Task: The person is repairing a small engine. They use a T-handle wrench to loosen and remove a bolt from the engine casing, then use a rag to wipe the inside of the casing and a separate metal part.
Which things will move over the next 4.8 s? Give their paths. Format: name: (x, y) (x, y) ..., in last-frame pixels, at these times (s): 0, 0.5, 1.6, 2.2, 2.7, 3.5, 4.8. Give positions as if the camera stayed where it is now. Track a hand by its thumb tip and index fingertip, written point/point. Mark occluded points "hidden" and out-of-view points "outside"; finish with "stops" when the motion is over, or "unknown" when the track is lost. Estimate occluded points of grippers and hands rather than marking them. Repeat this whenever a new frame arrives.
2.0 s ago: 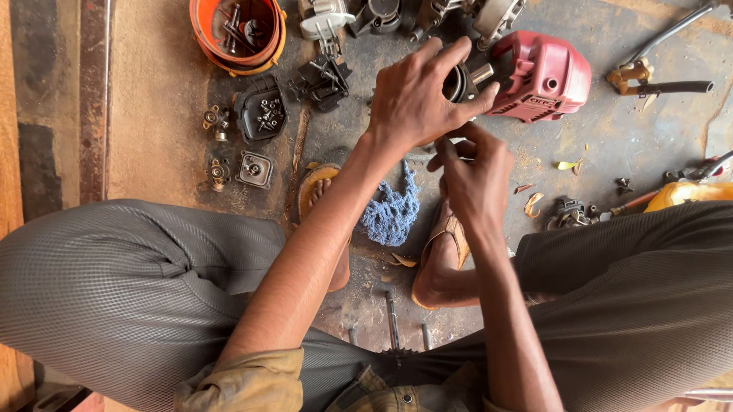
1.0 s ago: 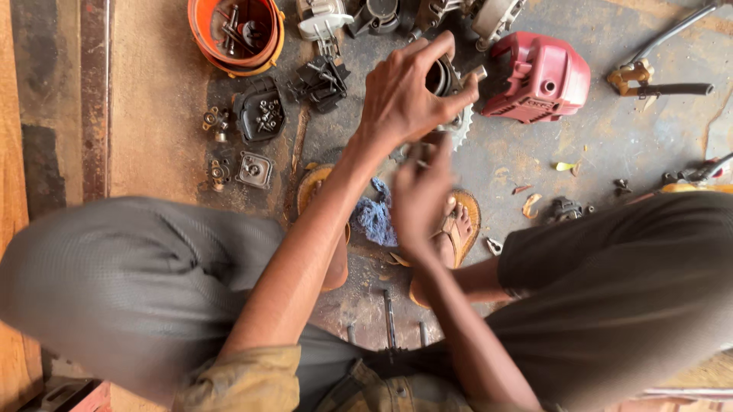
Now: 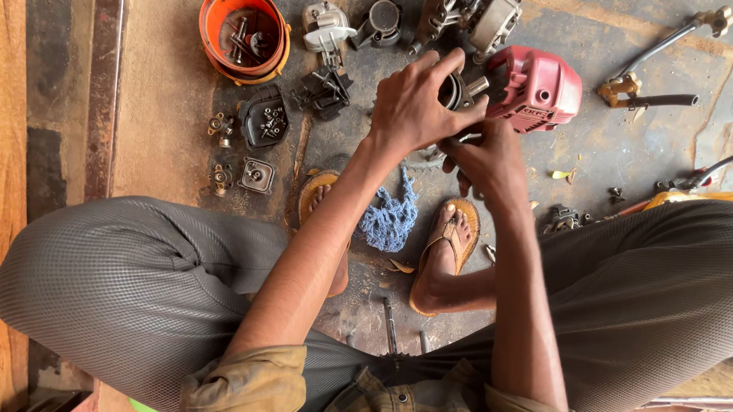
grey metal engine casing: (446, 94) (447, 97) (446, 101) (438, 128) (442, 122) (440, 115) (442, 115)
small steel wrench: hidden hidden (444, 168) (512, 167) (492, 142) (433, 162) (475, 163)
left hand: (481, 105)/(456, 61) (477, 102)/(460, 57) (477, 121)/(441, 53) (419, 156)/(461, 94) (436, 160)/(464, 98) (466, 132)/(455, 95) (471, 121)/(454, 102)
right hand: (444, 141)/(445, 147) (439, 144)/(439, 149) (441, 166)/(437, 165) (506, 173)/(504, 154) (478, 141)/(474, 134) (431, 163)/(435, 154) (469, 152)/(461, 145)

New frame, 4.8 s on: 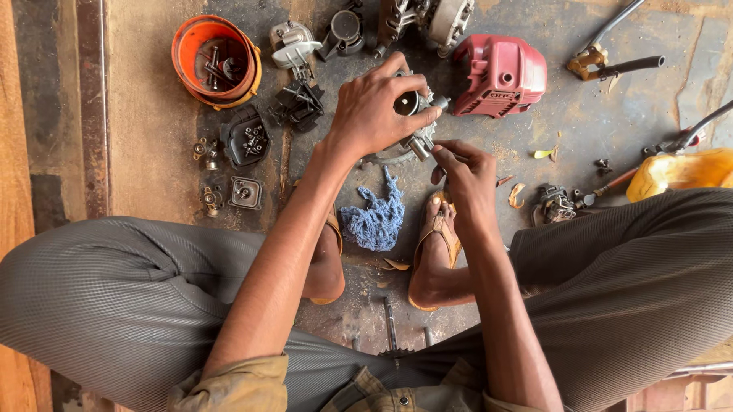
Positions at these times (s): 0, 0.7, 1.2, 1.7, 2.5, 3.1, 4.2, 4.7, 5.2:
small steel wrench: (444, 156) (452, 127) (438, 139) (453, 126) (439, 140) (458, 124) (451, 129) (440, 147) (458, 122)
right hand: (436, 146)/(430, 140) (432, 129)/(435, 132) (437, 145)/(434, 145) (437, 126)/(437, 132) (436, 133)/(436, 143) (442, 123)/(444, 129) (427, 118)/(438, 133) (431, 134)/(424, 140) (443, 124)/(443, 129)

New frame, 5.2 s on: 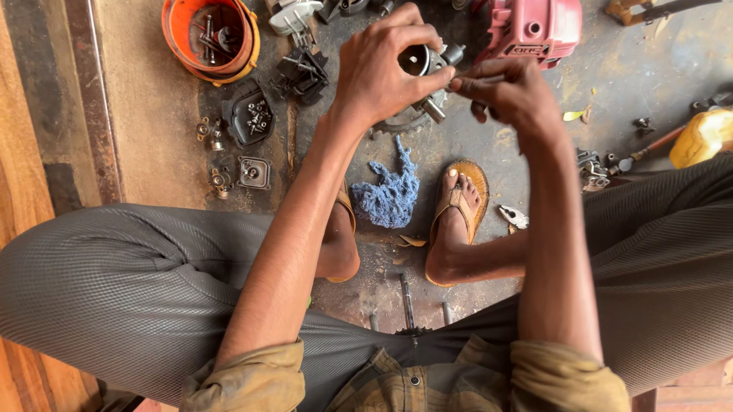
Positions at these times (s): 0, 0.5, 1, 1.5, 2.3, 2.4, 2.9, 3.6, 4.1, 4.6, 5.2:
grey metal engine casing: (416, 71) (413, 72) (417, 75) (422, 71) (422, 83) (421, 80) (420, 90) (427, 77) (425, 86) (425, 82) (423, 77)
small steel wrench: (472, 81) (465, 74) (470, 81) (470, 93) (491, 117) (494, 133) (506, 125) stops
left hand: (446, 70)/(432, 55) (445, 72)/(429, 58) (448, 72)/(433, 57) (457, 69)/(440, 57) (436, 109)/(431, 50) (435, 114)/(423, 42) (423, 129)/(427, 50) (436, 103)/(436, 41) (394, 100)/(446, 39) (400, 88)/(436, 23) (403, 84)/(410, 8)
right hand: (454, 85)/(455, 90) (450, 79)/(453, 69) (451, 82)/(456, 84) (458, 87)/(462, 99) (496, 134)/(491, 111) (490, 142)/(485, 126) (507, 90)/(508, 72) (524, 117)/(533, 77) (511, 119)/(519, 77) (445, 155)/(454, 70) (459, 94)/(458, 51)

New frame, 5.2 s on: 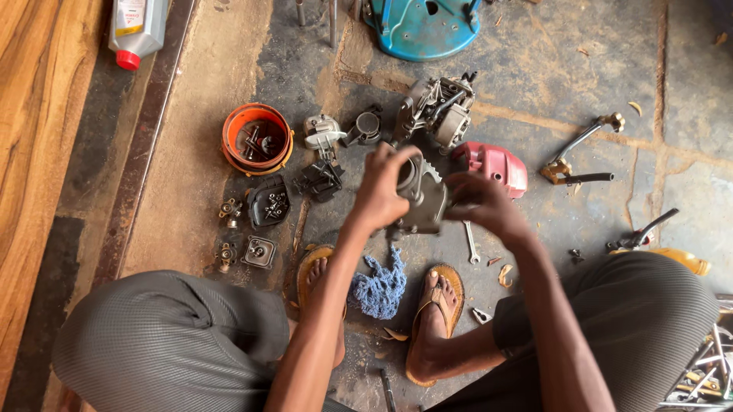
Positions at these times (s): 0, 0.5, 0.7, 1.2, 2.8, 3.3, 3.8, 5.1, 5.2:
grey metal engine casing: (419, 197) (442, 160) (430, 172) (407, 184) (399, 179) stops
square metal cover plate: (259, 252) (259, 252) (259, 252) (259, 252) (259, 252) (266, 235) (262, 226) (417, 246) (418, 240)
left hand: (405, 200)/(416, 153) (415, 178)/(404, 131) (405, 181)/(405, 147) (359, 178)/(366, 165) (311, 154)/(307, 148) (274, 241)/(254, 235) (262, 232)/(248, 228) (419, 277)/(437, 196) (418, 273)/(430, 189)
right hand: (445, 213)/(444, 184) (444, 199)/(457, 133) (425, 193)/(437, 136) (406, 199)/(397, 156) unknown

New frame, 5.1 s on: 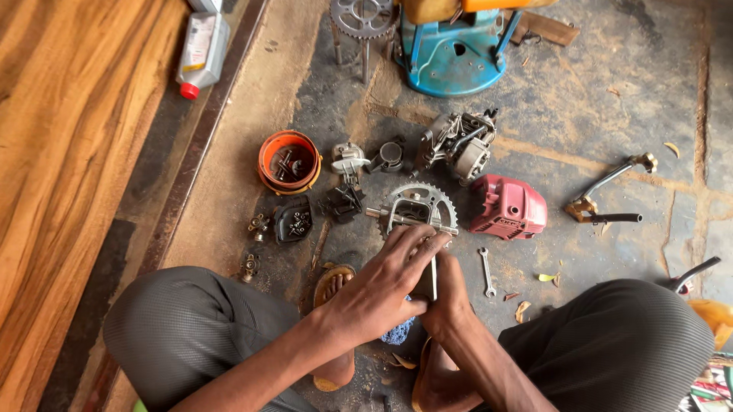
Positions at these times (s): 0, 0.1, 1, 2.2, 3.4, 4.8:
blue knitted rag: (397, 332) (397, 332) (397, 332) (434, 350) (419, 303) (430, 284)
square metal cover plate: (425, 278) (426, 274) (418, 275) (391, 259) (410, 273) (399, 265)
left hand: (425, 309)/(442, 232) (424, 304)/(436, 225) (407, 309)/(432, 210) (338, 211)/(410, 211) (371, 224)/(433, 255) (363, 260)/(410, 245)
right hand: (434, 247)/(415, 247) (431, 248)/(414, 247) (406, 273)/(400, 265) (460, 354)/(455, 329) (431, 339)/(414, 320) (414, 309)/(420, 290)

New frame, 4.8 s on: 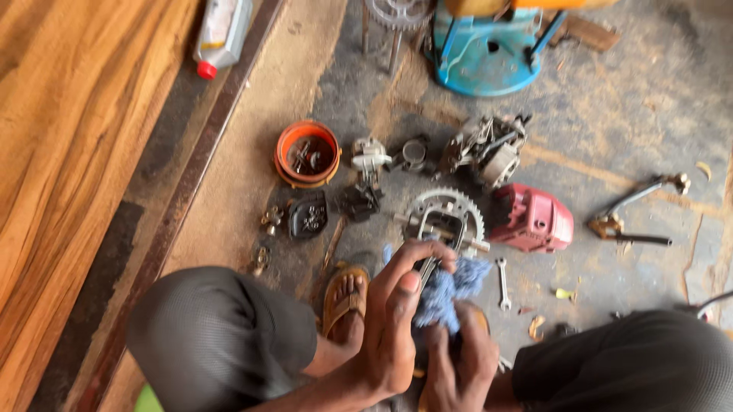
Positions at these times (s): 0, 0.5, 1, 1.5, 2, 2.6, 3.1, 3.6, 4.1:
blue knitted rag: (447, 292) (513, 319) (474, 319) (432, 284) (519, 302) (452, 280) (495, 286) (434, 304) (473, 293)
square metal cover plate: (426, 275) (406, 265) (427, 293) (422, 270) (415, 279) (427, 279) (437, 278) (414, 271) (430, 280)
left hand: (405, 276)/(449, 259) (373, 209)/(436, 224) (405, 236)/(472, 255) (401, 241)/(450, 257) (383, 217)/(450, 240) (430, 267)/(452, 288) (421, 231)/(471, 245) (381, 203)/(450, 232) (413, 225)/(465, 249)
right hand: (435, 321)/(442, 301) (598, 317)/(557, 289) (493, 331)/(519, 300) (447, 315)/(449, 279) (573, 295)/(565, 274) (457, 309)/(463, 278) (502, 294)/(516, 261) (437, 358)/(433, 318) (491, 323)/(508, 297)

